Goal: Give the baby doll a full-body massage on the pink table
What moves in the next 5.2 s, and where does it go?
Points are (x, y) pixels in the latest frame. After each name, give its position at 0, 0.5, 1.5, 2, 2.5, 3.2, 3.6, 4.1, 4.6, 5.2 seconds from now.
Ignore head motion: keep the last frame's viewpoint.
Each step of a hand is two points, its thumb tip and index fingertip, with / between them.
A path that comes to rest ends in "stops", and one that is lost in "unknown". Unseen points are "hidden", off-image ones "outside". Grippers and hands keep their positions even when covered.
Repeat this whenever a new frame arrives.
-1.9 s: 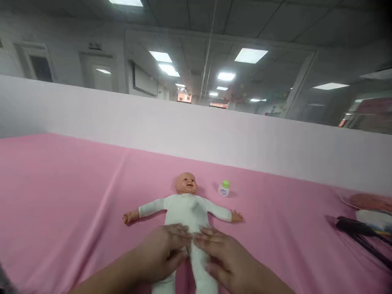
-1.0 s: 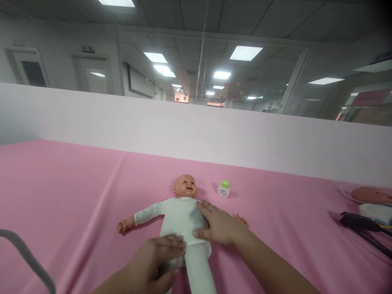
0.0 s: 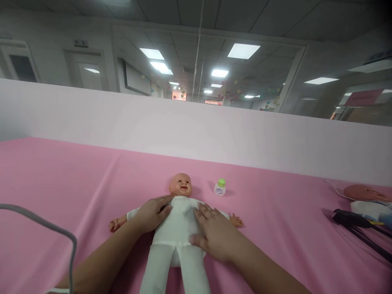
left hand: (171, 206)/(175, 197) (171, 206)/(175, 197) (169, 209)/(172, 203) (181, 283)/(190, 240) (187, 215)/(187, 199) (170, 209)/(175, 200) (171, 210)/(175, 201) (171, 209)/(176, 200) (185, 264)/(198, 240) (183, 212)/(185, 199)
right hand: (189, 238)/(195, 208) (176, 288)/(165, 243) unknown

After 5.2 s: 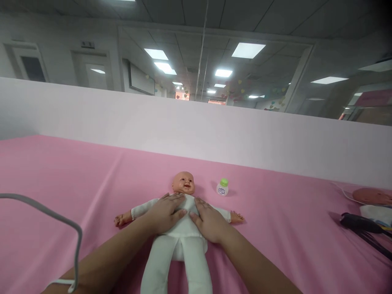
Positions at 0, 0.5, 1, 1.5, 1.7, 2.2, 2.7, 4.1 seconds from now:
left hand: (185, 211)/(186, 198) (177, 208)/(180, 199) (175, 208)/(179, 198) (171, 205)/(177, 198) (156, 208)/(161, 195) (131, 218)/(127, 220) (139, 205)/(135, 200) (138, 205)/(137, 198)
right hand: (190, 213)/(195, 199) (165, 288)/(160, 242) (180, 216)/(188, 198) (215, 213)/(219, 203) (228, 219)/(234, 202) (231, 225)/(235, 220) (232, 222)/(241, 225) (230, 208)/(231, 206)

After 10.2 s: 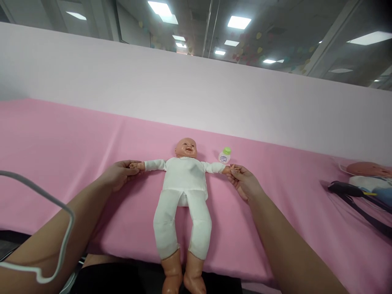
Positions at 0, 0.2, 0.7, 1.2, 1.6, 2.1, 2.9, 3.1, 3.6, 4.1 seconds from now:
left hand: (142, 172)/(143, 165) (146, 169)/(142, 168) (141, 165)/(139, 164) (139, 160)/(134, 161) (168, 152)/(165, 146) (183, 178)/(187, 172) (160, 155)/(158, 156) (150, 153)/(154, 157) (166, 156)/(164, 154) (176, 185)/(188, 173)

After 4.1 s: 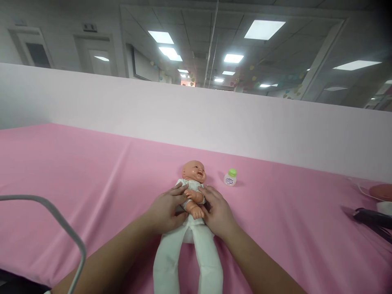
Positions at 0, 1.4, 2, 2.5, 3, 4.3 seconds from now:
left hand: (183, 214)/(195, 200) (180, 198)/(181, 186) (174, 211)/(188, 200) (169, 180)/(168, 177) (170, 183)/(169, 177) (165, 177)/(166, 176)
right hand: (202, 205)/(198, 188) (209, 208)/(202, 193) (210, 219)/(193, 205) (222, 189)/(222, 180) (222, 190)/(223, 179) (229, 187)/(228, 183)

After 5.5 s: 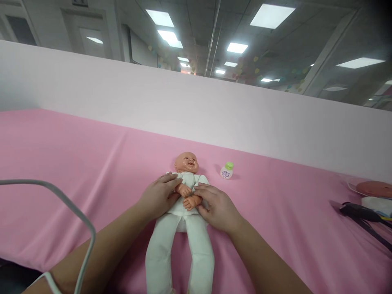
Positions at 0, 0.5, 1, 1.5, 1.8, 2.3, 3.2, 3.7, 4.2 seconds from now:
left hand: (177, 192)/(182, 181) (148, 171)/(146, 170) (153, 166)/(153, 164) (175, 193)/(183, 182) (176, 194)/(184, 186) (155, 167)/(154, 166) (176, 189)/(180, 180) (176, 186)/(181, 175) (152, 170)/(149, 171)
right hand: (200, 204)/(191, 194) (226, 178)/(224, 180) (218, 179)/(223, 172) (202, 202)/(191, 190) (201, 203)/(189, 190) (220, 180)/(222, 175) (202, 198)/(195, 186) (200, 193)/(190, 182) unknown

